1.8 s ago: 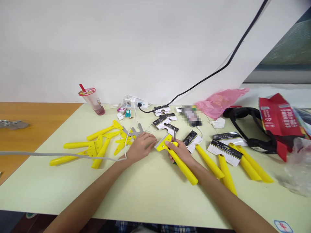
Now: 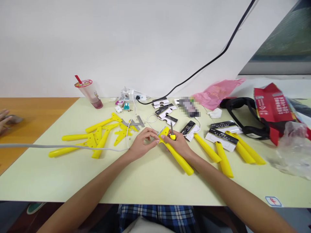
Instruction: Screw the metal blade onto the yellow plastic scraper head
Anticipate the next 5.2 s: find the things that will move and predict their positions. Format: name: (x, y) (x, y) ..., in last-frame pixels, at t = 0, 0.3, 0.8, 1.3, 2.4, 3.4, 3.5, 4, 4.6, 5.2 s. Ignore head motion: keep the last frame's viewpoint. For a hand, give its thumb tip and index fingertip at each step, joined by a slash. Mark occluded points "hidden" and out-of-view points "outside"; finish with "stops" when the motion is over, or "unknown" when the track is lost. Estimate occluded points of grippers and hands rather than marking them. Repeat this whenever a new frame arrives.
yellow plastic scraper with metal blade: (175, 153) (174, 155) (175, 156) (175, 156) (174, 155) (175, 153) (175, 154) (173, 155) (172, 161) (177, 159)
green and yellow screwdriver: (173, 137) (174, 138) (172, 139) (172, 138) (175, 138) (176, 136) (175, 138) (174, 138) (172, 140) (167, 114)
left hand: (160, 140)/(159, 140) (160, 141)/(158, 140) (160, 143)/(158, 142) (160, 143)/(158, 142) (157, 136)/(157, 134) (152, 135)/(152, 134) (154, 136)/(156, 134) (155, 135)/(154, 130) (176, 133)/(170, 134) (161, 96)/(159, 100)

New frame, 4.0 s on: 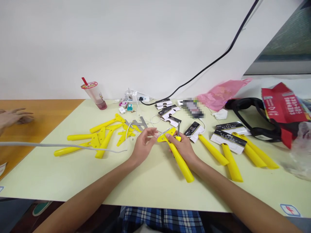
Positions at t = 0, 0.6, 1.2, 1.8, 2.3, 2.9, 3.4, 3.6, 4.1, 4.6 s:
yellow plastic scraper with metal blade: (177, 155) (176, 161) (181, 159) (179, 155) (180, 154) (182, 154) (183, 151) (183, 150) (182, 156) (183, 156)
green and yellow screwdriver: (178, 138) (175, 141) (170, 113) (133, 148) (149, 134) (149, 134) (143, 120) (139, 118) (146, 124) (152, 129)
left hand: (158, 134)/(157, 130) (180, 133)/(174, 134) (164, 94)/(162, 99) (145, 137)/(140, 134) (165, 134)/(159, 130) (156, 137)/(153, 124) (149, 123)/(144, 118) (140, 118)/(135, 115) (147, 121)/(148, 117) (154, 126)/(155, 119)
right hand: (166, 134)/(171, 138) (163, 140)/(167, 142) (165, 140)/(170, 142) (166, 135)/(171, 139) (167, 135)/(172, 138) (167, 133)/(173, 136) (169, 131)/(173, 134) (169, 131)/(174, 134) (164, 136)/(172, 139) (164, 137)/(172, 140)

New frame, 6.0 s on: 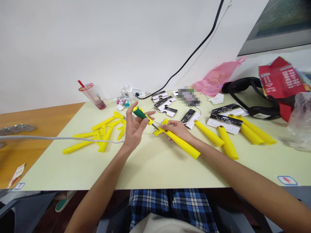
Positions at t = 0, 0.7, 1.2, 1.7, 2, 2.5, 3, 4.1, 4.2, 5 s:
green and yellow screwdriver: (147, 118) (150, 118) (160, 108) (156, 107) (154, 109) (152, 108) (154, 107) (156, 107) stops
left hand: (149, 120)/(139, 101) (153, 120)/(149, 103) (165, 103)/(170, 98) (163, 98)/(162, 92) (158, 100)/(159, 98) (157, 102)/(160, 103) (154, 99)/(163, 97) (155, 99)/(166, 94) (157, 100)/(168, 94) (158, 99)/(165, 95)
right hand: (159, 126)/(167, 128) (158, 127)/(166, 128) (163, 121)/(170, 124) (163, 120)/(171, 124) (162, 120)/(169, 124) (162, 119)/(170, 124) stops

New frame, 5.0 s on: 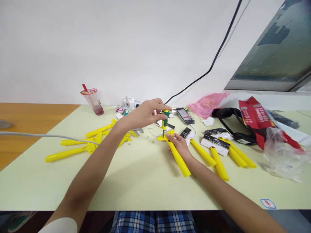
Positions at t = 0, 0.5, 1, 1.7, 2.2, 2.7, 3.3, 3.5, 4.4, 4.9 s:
left hand: (168, 117)/(173, 114) (168, 117)/(173, 115) (175, 121)/(176, 116) (173, 120)/(174, 119) (175, 120)/(173, 118) (162, 122)/(180, 122) (171, 121)/(167, 115) (168, 120)/(169, 116) (166, 118)/(176, 113) (168, 116)/(173, 117)

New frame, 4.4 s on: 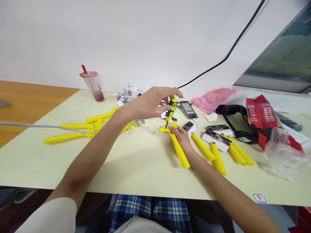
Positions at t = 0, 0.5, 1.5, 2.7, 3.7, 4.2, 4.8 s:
green and yellow screwdriver: (170, 114) (169, 113) (166, 113) (161, 116) (167, 114) stops
left hand: (171, 107)/(183, 103) (174, 106)/(179, 107) (177, 108)/(172, 104) (175, 106)/(159, 108) (177, 105)/(181, 99) (170, 110)/(179, 110) (176, 107)/(173, 105)

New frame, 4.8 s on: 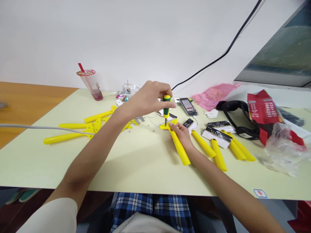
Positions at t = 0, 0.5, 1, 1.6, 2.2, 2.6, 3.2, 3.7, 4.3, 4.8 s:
left hand: (175, 104)/(172, 102) (171, 108)/(187, 106) (178, 104)/(172, 100) (177, 102)/(176, 100) (174, 108)/(182, 103) (178, 105)/(186, 104) (180, 110)/(184, 102) (171, 104)/(183, 103) (183, 105)/(184, 107) (197, 95)/(175, 109)

